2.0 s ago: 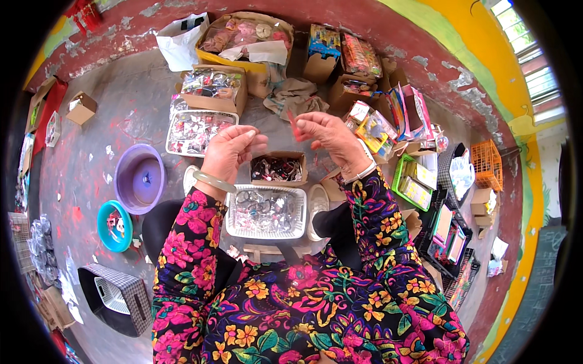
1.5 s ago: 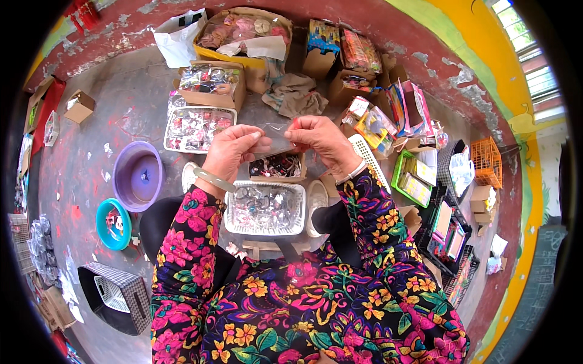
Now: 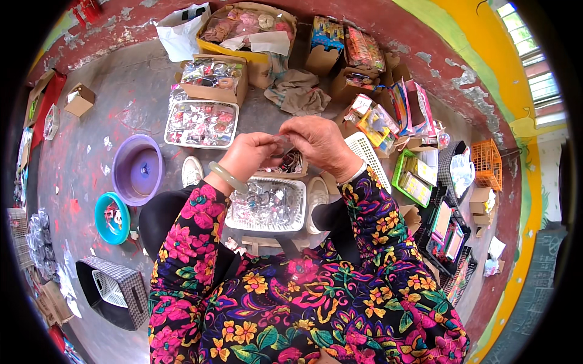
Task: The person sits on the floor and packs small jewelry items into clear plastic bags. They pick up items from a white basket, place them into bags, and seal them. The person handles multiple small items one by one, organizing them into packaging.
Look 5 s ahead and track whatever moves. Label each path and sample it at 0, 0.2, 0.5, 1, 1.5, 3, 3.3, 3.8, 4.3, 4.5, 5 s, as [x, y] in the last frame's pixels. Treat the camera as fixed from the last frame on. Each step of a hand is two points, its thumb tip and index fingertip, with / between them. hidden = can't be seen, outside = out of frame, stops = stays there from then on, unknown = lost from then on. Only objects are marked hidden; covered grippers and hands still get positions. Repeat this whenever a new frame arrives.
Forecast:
clear plastic bag with red strip: [281, 143] [282, 136] [280, 139] [282, 144] hidden [281, 142] [271, 134] [256, 121] [245, 113] [243, 117] [255, 123]
left hand: [275, 144]/[282, 142] [274, 139]/[283, 140] [275, 140]/[283, 140] [280, 149]/[285, 148] [289, 167]/[295, 153] [284, 147]/[288, 137] [278, 140]/[288, 137] [248, 124]/[261, 120] [238, 114]/[252, 111] [237, 118]/[252, 115] [246, 125]/[260, 121]
right hand: [292, 133]/[288, 128] [306, 115]/[304, 109] [286, 130]/[285, 130] [287, 142]/[283, 135] [285, 151]/[276, 123] [280, 142]/[275, 115] [275, 141]/[271, 112] [302, 118]/[296, 105] [291, 164]/[286, 164] [285, 175]/[281, 175] [270, 177]/[274, 172]

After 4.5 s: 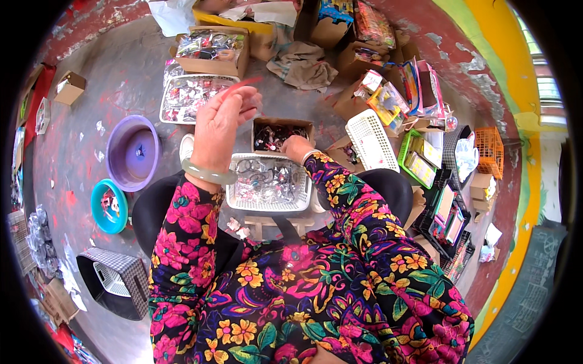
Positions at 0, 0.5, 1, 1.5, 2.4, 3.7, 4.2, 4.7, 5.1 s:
clear plastic bag with red strip: [243, 92] [258, 98] [253, 94] [256, 90] [259, 101] [251, 91] [270, 98] [278, 123] [276, 128]
red star hair tie with black elastic: hidden hidden [284, 136] [290, 132] [286, 141] [317, 89] [286, 91] [300, 115] [296, 118]
left hand: [237, 93]/[254, 89] [247, 101]/[263, 96] [247, 94]/[262, 90] [248, 90]/[263, 88] [250, 101]/[267, 96] [240, 93]/[258, 90] [259, 101]/[278, 95] [269, 122]/[289, 127] [263, 120]/[285, 125]
right hand: [287, 152]/[284, 151] [271, 153]/[276, 147] [286, 131]/[282, 132] [295, 116]/[290, 119] [291, 141]/[286, 139] [324, 88]/[321, 79] [298, 89]/[299, 85] [316, 86]/[312, 77] [331, 74]/[313, 62]

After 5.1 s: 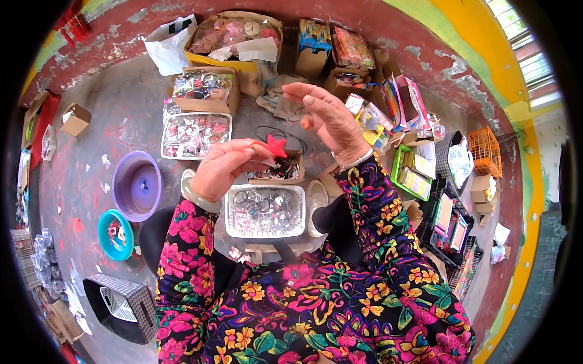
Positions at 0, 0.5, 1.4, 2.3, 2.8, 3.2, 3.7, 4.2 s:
clear plastic bag with red strip: [261, 155] [260, 156] [258, 152] [261, 156] [264, 159] [270, 163] stops
red star hair tie with black elastic: [276, 145] [275, 149] [270, 142] [267, 146] [269, 157] [273, 166] [271, 151] [271, 160]
left hand: [249, 148]/[268, 152] [249, 150]/[268, 154] [247, 145]/[264, 148] [259, 149]/[269, 148] [273, 162]/[279, 154] [278, 171]/[283, 167] [271, 158]/[278, 148] [273, 161]/[279, 148]
right hand: [301, 104]/[287, 95] [277, 157]/[264, 145] [279, 142]/[274, 140] [280, 146]/[277, 140] [283, 155]/[281, 151] [285, 165]/[281, 160] [283, 135]/[278, 133] [281, 151]/[276, 145]

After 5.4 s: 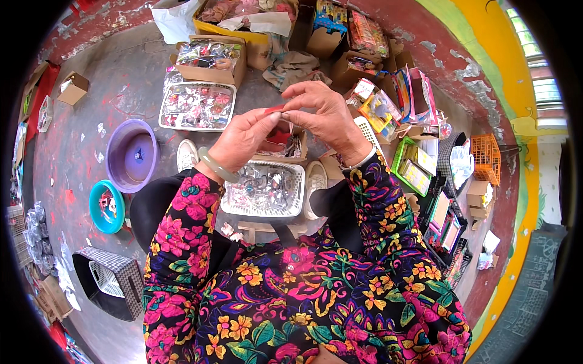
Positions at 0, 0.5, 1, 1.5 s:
clear plastic bag with red strip: [277, 126] [281, 128] [267, 117] [271, 120]
red star hair tie with black elastic: [277, 134] [278, 137] [265, 131] [268, 131]
left hand: [275, 117]/[287, 115] [276, 116]/[287, 115] [255, 101]/[273, 100] [258, 102]/[279, 103]
right hand: [289, 117]/[288, 110] [292, 125]/[285, 118] [292, 111]/[286, 95] [283, 124]/[278, 112]

